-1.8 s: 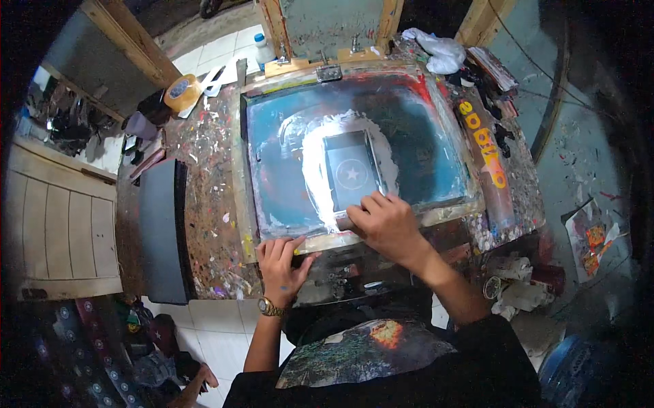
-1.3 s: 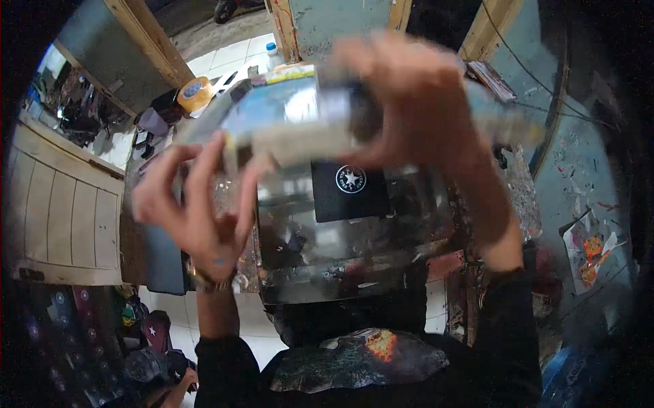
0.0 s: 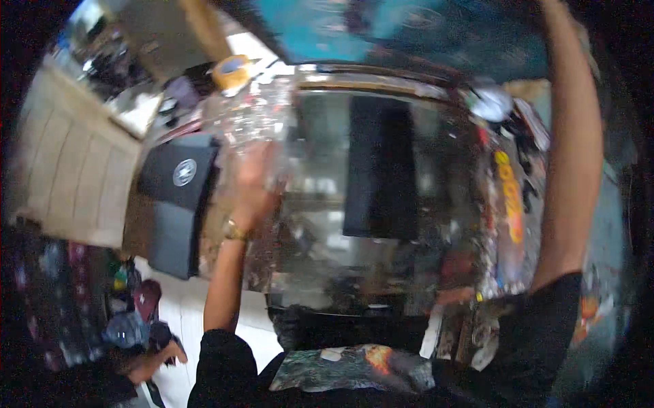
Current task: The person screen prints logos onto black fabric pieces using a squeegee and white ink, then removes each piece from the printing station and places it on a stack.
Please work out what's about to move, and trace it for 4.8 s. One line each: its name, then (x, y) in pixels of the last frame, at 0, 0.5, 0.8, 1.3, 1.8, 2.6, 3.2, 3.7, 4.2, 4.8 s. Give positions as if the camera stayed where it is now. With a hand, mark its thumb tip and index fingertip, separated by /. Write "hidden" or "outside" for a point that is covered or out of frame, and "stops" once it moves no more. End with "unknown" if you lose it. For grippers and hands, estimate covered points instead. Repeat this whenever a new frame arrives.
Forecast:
wooden screen printing frame with blue mesh: (409, 29) (412, 106) (409, 165) (396, 182) (392, 184) (391, 184) (412, 58) (398, 24) (414, 10) (412, 33)
small squeegee: hidden hidden (402, 209) (383, 224) (383, 160) (375, 239) (429, 88) outside outside (444, 73)
black fabric piece: (381, 168) (381, 168) (381, 168) (381, 168) (381, 168) (381, 168) (381, 168) (309, 150) (191, 158) (166, 173)
left hand: (273, 174)/(255, 145) (353, 225)/(352, 177) (350, 244)/(314, 178) (333, 267)/(315, 241) (335, 267)/(317, 248) (333, 267)/(316, 251) (384, 143)/(371, 117) (287, 123)/(276, 115) (172, 157)/(150, 156) (346, 225)/(345, 177)

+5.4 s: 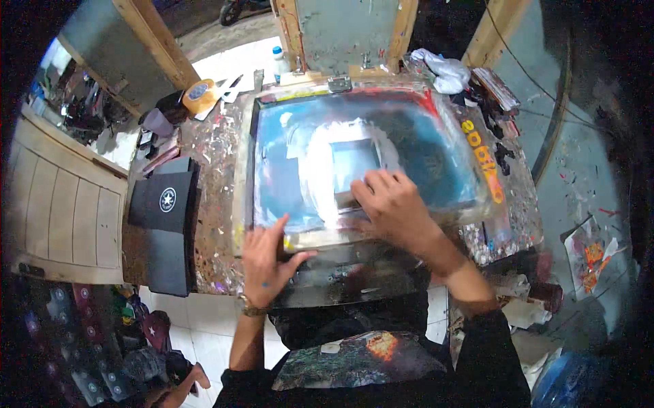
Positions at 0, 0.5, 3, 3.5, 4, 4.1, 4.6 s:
wooden screen printing frame with blue mesh: (363, 163) (356, 166) hidden (325, 13) (340, 25) (344, 25) (366, 161)
small squeegee: (353, 200) (346, 160) hidden outside (377, 36) (376, 65) (361, 216)
black fabric piece: hidden hidden (200, 194) (156, 245) stops
left hand: (312, 253)/(284, 214) (314, 258)/(295, 233) (175, 188)/(164, 182) (148, 222)/(129, 230) (328, 227)/(320, 182) (327, 228)/(320, 183) (315, 251)/(287, 217)
right hand: (342, 219)/(360, 182) (339, 171)/(347, 156) unknown

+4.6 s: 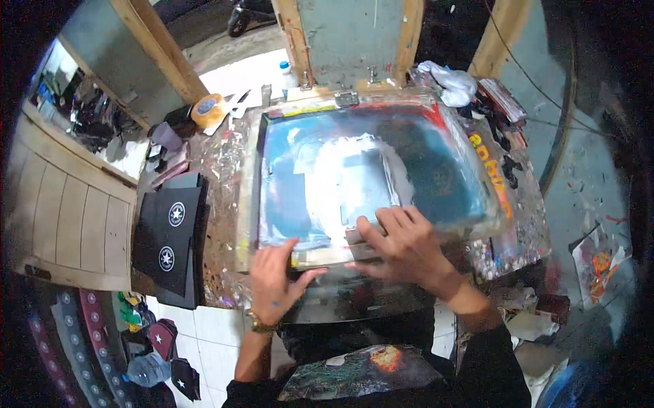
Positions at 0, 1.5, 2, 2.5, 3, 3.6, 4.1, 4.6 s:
wooden screen printing frame with blue mesh: (368, 182) (357, 191) (348, 185) (312, 66) (317, 38) (315, 31) (323, 39) (334, 52)
small squeegee: (363, 237) (346, 149) (362, 253) outside outside outside hidden hidden
black fabric piece: (355, 180) (355, 180) (355, 180) (355, 180) (336, 173) (178, 175) stops
left hand: (319, 270)/(291, 238) (324, 276)/(304, 264) (324, 274)/(304, 262) (330, 143)/(307, 120) (317, 150)/(309, 140) (148, 177)/(135, 192) (325, 240)/(314, 198) (327, 235)/(314, 188)
right hand: (353, 252)/(363, 220) (339, 158)/(349, 142) (366, 265)/(362, 245) (353, 58)/outside outside outside unknown

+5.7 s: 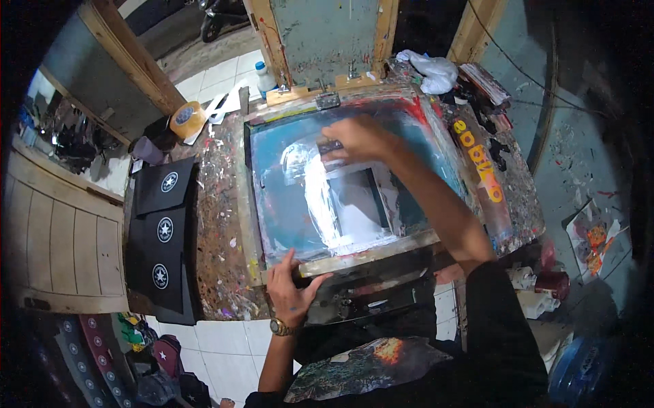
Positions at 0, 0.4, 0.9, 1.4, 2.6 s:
wooden screen printing frame with blue mesh: (353, 184) (352, 182) (355, 182) (343, 177) (316, 193)
small squeegee: (333, 149) (345, 205) (352, 165) (333, 142) (336, 162)
left hand: (326, 276)/(290, 249) (326, 275)/(297, 259) (329, 275)/(301, 261) stops
right hand: (326, 153)/(332, 136) (344, 209)/(344, 193) (347, 168)/(353, 155) (330, 155)/(335, 138) (336, 173)/(337, 154)

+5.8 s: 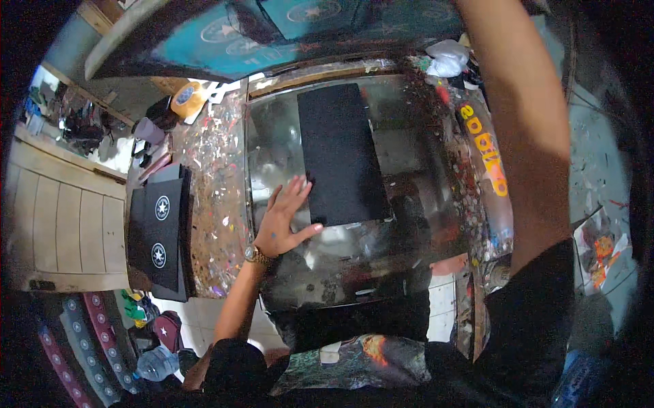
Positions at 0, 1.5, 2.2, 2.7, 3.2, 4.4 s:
wooden screen printing frame with blue mesh: hidden (346, 163) (324, 167) (268, 160) (340, 24) hidden
small squeegee: hidden (337, 193) (351, 228) (349, 144) hidden hidden
left hand: (321, 229)/(309, 184) (312, 259)/(291, 250) (316, 258)/(296, 244) (275, 190)/(233, 162) (316, 127)/(296, 106) (321, 128)/(298, 108)

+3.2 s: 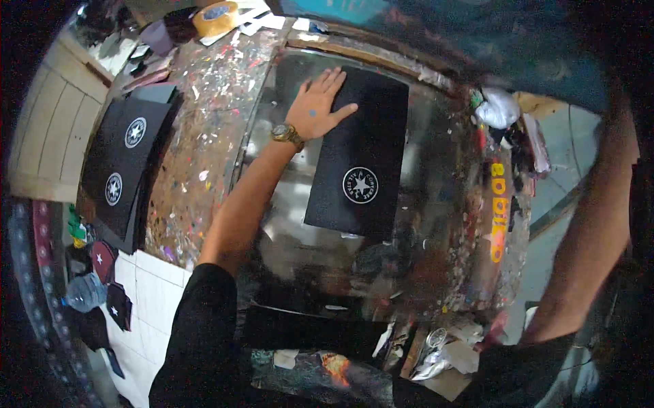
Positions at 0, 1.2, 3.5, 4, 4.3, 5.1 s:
wooden screen printing frame with blue mesh: (480, 36) hidden outside (416, 74) (402, 166) (367, 170)
small squeegee: hidden hidden hidden hidden (377, 238) (361, 116)
black fabric piece: (360, 153) (361, 151) (140, 75) stops
left hand: (345, 108)/(332, 77) (350, 112)/(334, 79) (318, 207)/(325, 154) (312, 207)/(316, 149) (293, 245)/(260, 177) (292, 255)/(277, 230)
right hand: (450, 86)/outside (366, 275)/(390, 231) unknown

